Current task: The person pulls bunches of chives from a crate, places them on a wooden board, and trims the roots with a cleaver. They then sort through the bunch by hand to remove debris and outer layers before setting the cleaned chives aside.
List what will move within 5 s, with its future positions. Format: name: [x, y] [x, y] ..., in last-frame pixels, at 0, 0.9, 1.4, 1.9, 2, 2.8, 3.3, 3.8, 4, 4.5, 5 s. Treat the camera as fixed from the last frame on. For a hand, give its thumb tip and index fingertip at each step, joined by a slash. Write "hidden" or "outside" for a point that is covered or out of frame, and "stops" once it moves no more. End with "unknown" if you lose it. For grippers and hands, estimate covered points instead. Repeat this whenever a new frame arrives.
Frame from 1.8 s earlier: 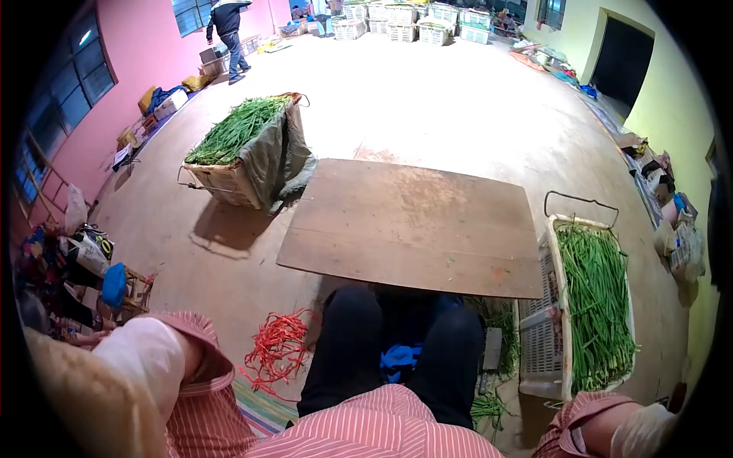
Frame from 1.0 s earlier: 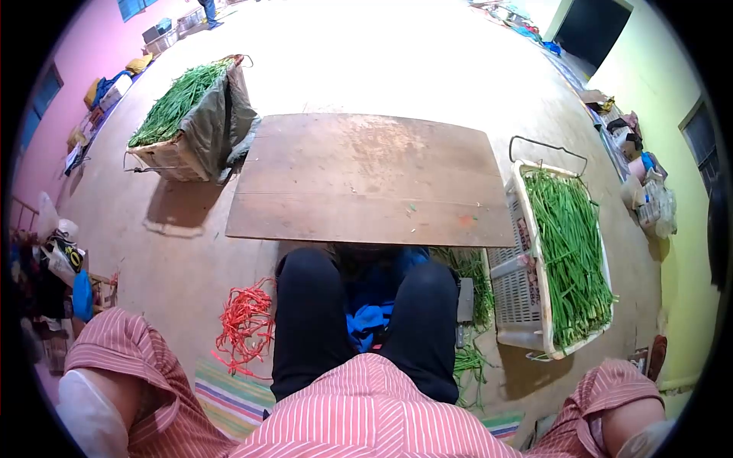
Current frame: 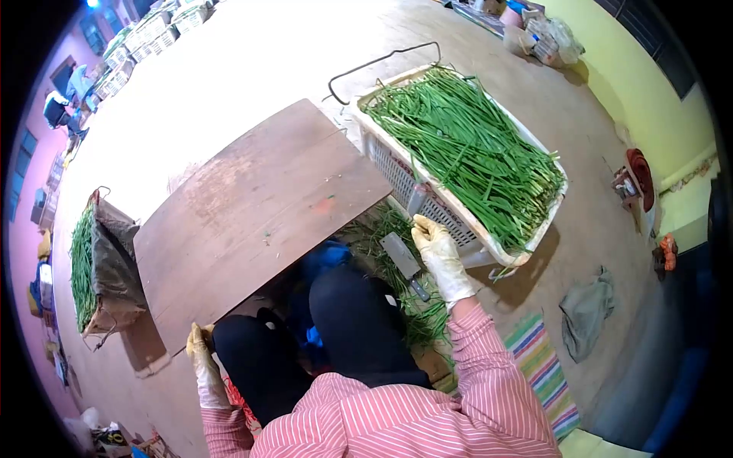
large bunch of green chives: hidden [433, 158] [433, 163] [433, 160] [442, 152] [464, 136] [459, 133] [499, 124] [514, 101] [419, 87] [401, 189]
left hand: [194, 324]/[207, 333] [220, 293]/[227, 296] [227, 289]/[235, 295] [236, 284]/[243, 289] [238, 283]/[245, 289] [238, 284]/[244, 289] [236, 285]/[242, 291] [235, 286]/[242, 291] [235, 287]/[242, 291] [227, 297]/[233, 298] [278, 157]/[302, 165]
right hand: [411, 231]/[415, 217] [431, 175]/[442, 144] [430, 179]/[439, 154] [431, 170]/[433, 158] [443, 158]/[444, 148] [445, 149]/[480, 120] [449, 152]/[479, 125] [488, 126]/[492, 117] [503, 108]/[507, 97] [413, 103]/[415, 73] [420, 186]/[395, 158]

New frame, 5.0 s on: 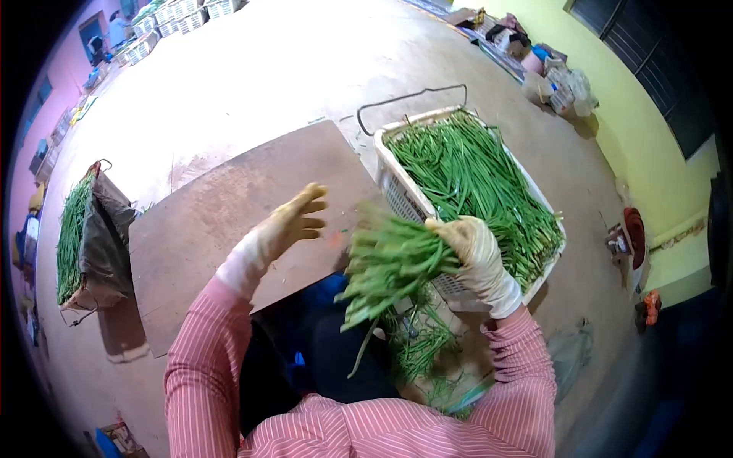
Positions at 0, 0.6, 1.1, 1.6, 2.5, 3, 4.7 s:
large bunch of green chives: [429, 248] [469, 263] [453, 252] [398, 235] [223, 235] [218, 240] [198, 197]
left hand: [308, 190]/[327, 198] [447, 302]/[458, 310] [439, 287]/[448, 298] [363, 293]/[391, 290] [226, 235]/[238, 240] [209, 262]/[215, 271] [201, 241]/[170, 187]
right hand: [445, 247]/[431, 220] [453, 276]/[432, 264] [490, 262]/[525, 225] [523, 244]/[517, 250] [415, 243]/[433, 219] [248, 252]/[272, 225] [207, 236]/[198, 213]

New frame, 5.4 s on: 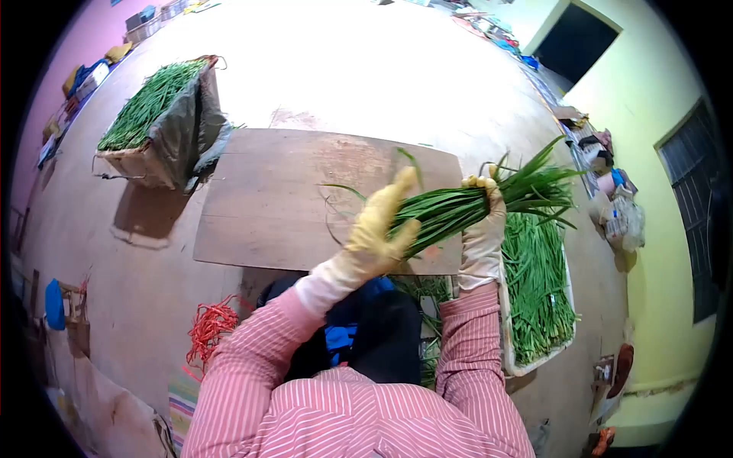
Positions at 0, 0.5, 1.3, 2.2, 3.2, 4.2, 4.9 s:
large bunch of green chives: [470, 204] [540, 276] [543, 359] [540, 385] [540, 383] [463, 304] [345, 219]
left hand: [413, 224]/[405, 174] [411, 271]/[408, 254] [516, 305]/[519, 307] [508, 348]/[515, 319] [451, 296]/[450, 285] [477, 278]/[485, 271] [336, 241]/[345, 221]
right hand: [489, 184]/[482, 181] [593, 263]/[588, 265] [591, 362]/[595, 351] [586, 397]/[592, 386] [588, 402]/[595, 392] [448, 342]/[458, 323] [410, 299]/[416, 277]

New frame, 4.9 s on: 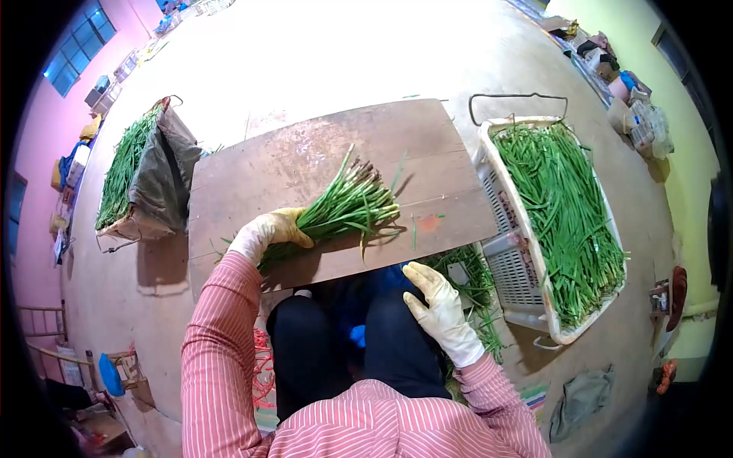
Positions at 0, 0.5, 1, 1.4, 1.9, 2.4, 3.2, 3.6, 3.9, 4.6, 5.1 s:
large bunch of green chives: [317, 220] [322, 222] [307, 232] [305, 232] [300, 232] [302, 235] [300, 236] [299, 236] [299, 237] [312, 237] [322, 229]
left hand: [312, 248]/[320, 220] [333, 221]/[318, 182] [350, 213]/[324, 174] [337, 198]/[324, 175] [344, 222]/[330, 178] [342, 204]/[335, 199] [342, 206]/[336, 199] unknown
right hand: [408, 296]/[408, 269] [374, 232]/[376, 198] [368, 252]/[370, 216] [369, 247]/[370, 212] [365, 229]/[368, 200] [375, 192]/[387, 178] [361, 193]/[367, 186] [360, 189]/[364, 186] [368, 184]/[368, 184] [396, 210]/[401, 191] [376, 229]/[380, 213]

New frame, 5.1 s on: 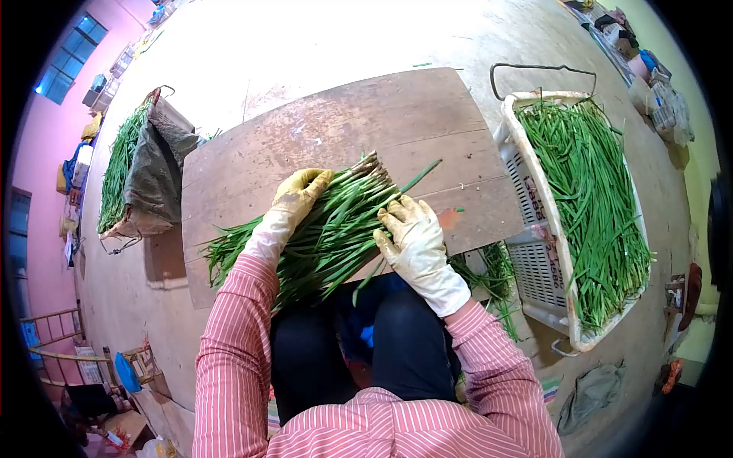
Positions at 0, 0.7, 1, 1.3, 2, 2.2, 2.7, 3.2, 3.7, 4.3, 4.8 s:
steel cleaver: hidden hidden hidden hidden hidden hidden hidden hidden [481, 279] [477, 277] [504, 338]
large bunch of green chives: [317, 232] [319, 233] [315, 228] [313, 230] [312, 238] [318, 235] [281, 234] [291, 230] stops
small bunch of brown-rooted chives: hidden hidden hidden [314, 180] [306, 184] [271, 165] [99, 93] [140, 99] [392, 182] [404, 178] [376, 179]
left hand: [332, 175]/[326, 174] [348, 182]/[338, 172] [336, 170]/[335, 175] [336, 170]/[337, 174] [351, 182]/[337, 168] [305, 138]/[297, 140] [121, 77]/[123, 51] [194, 79]/[201, 39] [427, 195]/[443, 177] [436, 191]/[446, 185] [432, 180]/[439, 165]
right hand: [381, 231]/[387, 212] [414, 196]/[417, 178] [399, 192]/[400, 174] [367, 193]/[368, 173] [358, 193]/[363, 179] [357, 193]/[361, 177] [321, 197]/[336, 179] [413, 237]/[408, 211] [486, 306]/[489, 303] [471, 311]/[478, 312] [491, 358]/[486, 361]

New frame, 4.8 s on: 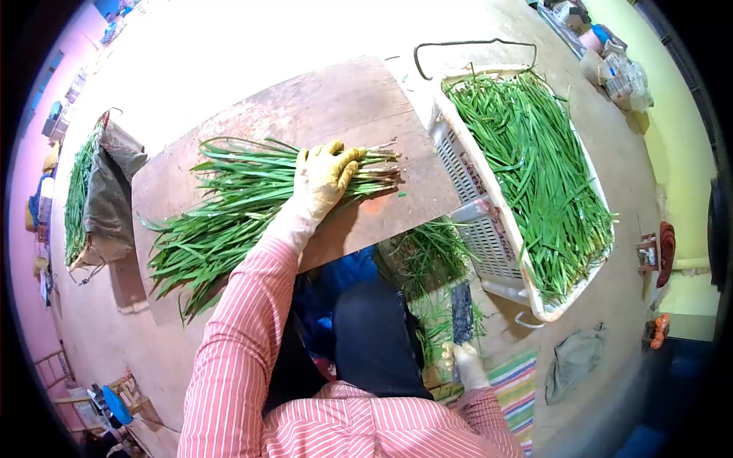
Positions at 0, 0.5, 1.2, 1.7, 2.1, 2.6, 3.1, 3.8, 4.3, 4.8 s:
steel cleaver: [462, 317] [391, 213] [421, 194] [424, 197] [410, 209] [426, 207] [435, 194] [408, 169] [437, 171] [439, 199]
small bunch of brown-rooted chives: [298, 174] [287, 178] stops
left hand: [354, 167]/[360, 152] [352, 169]/[353, 146] [351, 167]/[351, 146] [350, 173]/[351, 146] [349, 166]/[351, 145] [350, 168]/[350, 145] [349, 173]/[349, 146] [348, 177]/[348, 148] [348, 178]/[350, 152] [356, 174]/[352, 171]
right hand: [451, 339]/[447, 342] [399, 257]/[395, 271] [415, 234]/[408, 256] [419, 239]/[413, 259] [410, 248]/[404, 268] [424, 249]/[416, 269] [426, 237]/[417, 257] [410, 208]/[407, 233] [432, 210]/[425, 235] [432, 239]/[419, 257]

